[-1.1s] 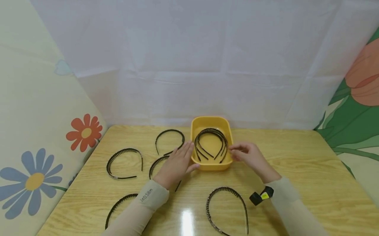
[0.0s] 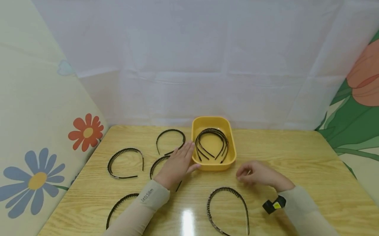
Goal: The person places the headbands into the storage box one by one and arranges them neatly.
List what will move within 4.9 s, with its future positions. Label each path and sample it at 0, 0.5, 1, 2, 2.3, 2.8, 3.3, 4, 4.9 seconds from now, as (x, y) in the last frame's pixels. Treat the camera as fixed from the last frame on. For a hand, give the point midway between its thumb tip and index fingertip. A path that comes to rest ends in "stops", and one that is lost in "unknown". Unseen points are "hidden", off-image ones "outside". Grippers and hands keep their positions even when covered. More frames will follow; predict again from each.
black toothed headband: (228, 209) (228, 209) (228, 209) (231, 208) (230, 206) (228, 199) (228, 189) (225, 167) (217, 145)
right hand: (224, 177) (224, 189) (225, 193) (225, 189) (223, 186) (225, 180) (228, 173) (228, 158) (222, 141)

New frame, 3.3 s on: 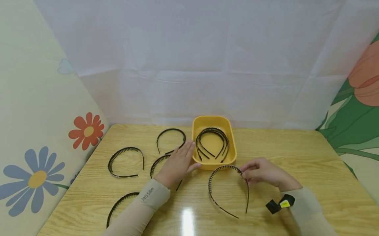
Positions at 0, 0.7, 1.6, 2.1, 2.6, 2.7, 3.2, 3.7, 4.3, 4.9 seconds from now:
black toothed headband: (228, 188) (225, 166) (217, 144) (217, 140) (214, 140) (214, 140) (213, 143) (211, 145) stops
right hand: (228, 172) (228, 157) (222, 140) (220, 137) (216, 136) (216, 137) (214, 137) (212, 138) (213, 138) (218, 141)

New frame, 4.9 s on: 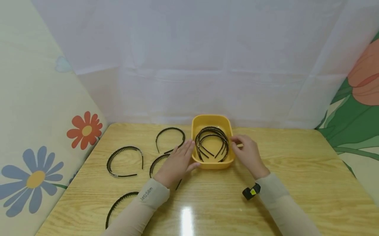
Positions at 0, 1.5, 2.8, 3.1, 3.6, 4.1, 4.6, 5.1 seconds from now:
black toothed headband: (122, 210) (122, 210) (132, 212) (136, 207) (153, 196) (164, 182) (174, 172) (183, 159)
left hand: (185, 152) (141, 168) (130, 191) (133, 186) (142, 173) (148, 161) (154, 152) (159, 143)

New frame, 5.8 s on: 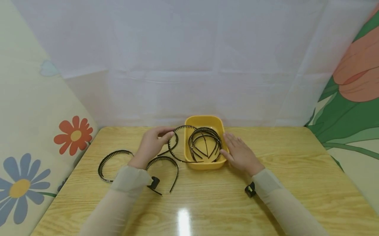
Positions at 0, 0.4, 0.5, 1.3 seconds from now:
black toothed headband: hidden (193, 139) (194, 140) (204, 146)

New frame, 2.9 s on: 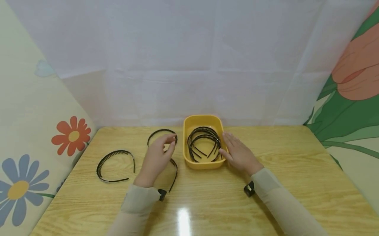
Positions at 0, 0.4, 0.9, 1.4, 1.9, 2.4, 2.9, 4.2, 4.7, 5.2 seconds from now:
black toothed headband with silver marking: (115, 166) (115, 166) (115, 166) (115, 166) (115, 166) (116, 166) (117, 165) (117, 162) (122, 158) (132, 155)
left hand: (164, 138) (135, 135) (109, 139) (95, 151) (88, 156) (89, 166) (89, 165) (93, 158) (98, 152) (108, 149)

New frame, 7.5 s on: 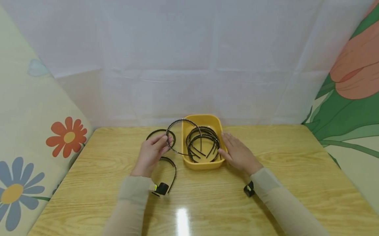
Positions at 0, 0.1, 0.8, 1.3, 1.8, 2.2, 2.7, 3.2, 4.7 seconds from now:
black toothed headband with silver marking: (184, 137) (187, 136) (195, 136) (200, 136) (201, 138) stops
left hand: (156, 135) (159, 134) (167, 131) (175, 130) (176, 129) (178, 130) (176, 131) (163, 139) (141, 159)

